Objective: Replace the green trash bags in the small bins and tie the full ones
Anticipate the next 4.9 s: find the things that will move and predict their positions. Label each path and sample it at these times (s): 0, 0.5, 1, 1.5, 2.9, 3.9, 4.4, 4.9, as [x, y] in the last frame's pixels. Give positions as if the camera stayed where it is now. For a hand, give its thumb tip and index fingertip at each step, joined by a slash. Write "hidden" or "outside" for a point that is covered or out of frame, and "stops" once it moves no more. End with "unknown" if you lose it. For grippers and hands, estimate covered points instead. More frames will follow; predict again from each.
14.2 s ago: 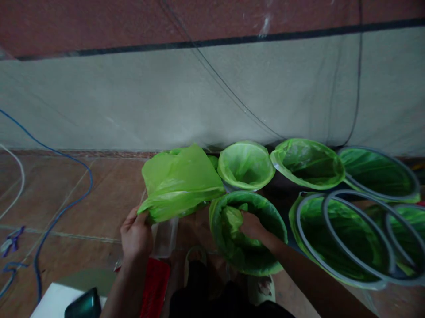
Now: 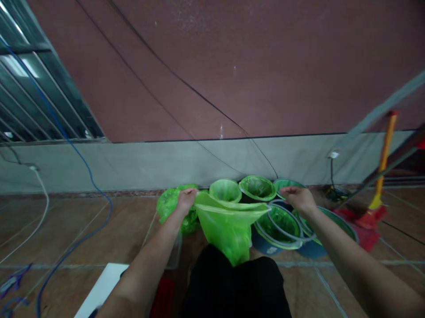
green trash bag with white drawstring: [229, 226] [229, 230] [228, 227] [229, 202] [239, 249] outside [236, 268] [241, 219]
left hand: [198, 191]/[200, 193] [205, 196]/[205, 197] [204, 197]/[202, 195] [209, 153]/[209, 151] [250, 169]/[250, 174] [274, 238]/[270, 230] [252, 170]/[250, 182] [241, 191]/[242, 189]

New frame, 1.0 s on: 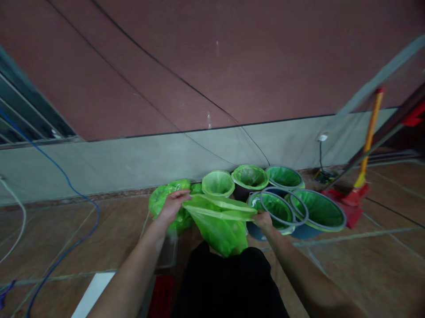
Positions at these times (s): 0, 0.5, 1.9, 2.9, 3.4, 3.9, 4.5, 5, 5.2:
green trash bag with white drawstring: [221, 223] [219, 199] [227, 261] outside [227, 277] [233, 216] stops
left hand: [192, 195]/[191, 193] [191, 146]/[191, 143] [236, 161]/[237, 167] [268, 255]/[263, 240] [240, 162]/[239, 176] [231, 185]/[233, 183] [218, 193]/[225, 186] [217, 191]/[220, 189] [213, 195]/[213, 199]
right hand: [252, 217]/[253, 217] [249, 140]/[250, 135] [216, 97]/[220, 117] [230, 199]/[230, 204] [239, 171]/[243, 179] [236, 191]/[240, 199] [221, 190]/[219, 190] [225, 186]/[222, 188] [234, 186]/[232, 188]

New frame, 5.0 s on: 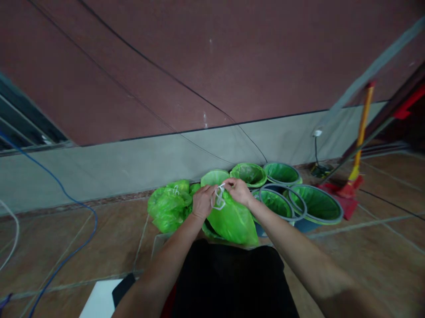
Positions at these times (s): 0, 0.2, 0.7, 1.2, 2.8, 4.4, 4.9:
green trash bag with white drawstring: [232, 219] [232, 218] [230, 221] [230, 225] [232, 227] [173, 180] [173, 180]
small dark bin with green liner: [214, 231] [214, 231] [214, 231] [214, 231] [214, 231] [214, 231] [215, 208]
left hand: [216, 191]/[218, 189] [212, 195]/[213, 200] [212, 183]/[212, 192] [223, 188]/[224, 193] [212, 203]/[214, 206] [197, 210]/[196, 208] [208, 215]/[205, 209]
right hand: [223, 185]/[221, 188] [232, 185]/[231, 187] [231, 183]/[228, 184] [220, 181]/[218, 186] [231, 198]/[229, 199] unknown

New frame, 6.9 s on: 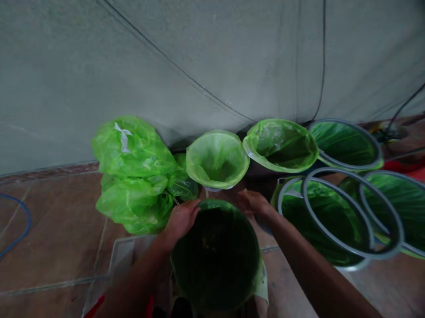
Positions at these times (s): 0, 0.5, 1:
small dark bin with green liner: [216, 255] [212, 242] [215, 258]
left hand: [199, 209]/[202, 204] [190, 225]/[190, 210] [182, 232]/[188, 218]

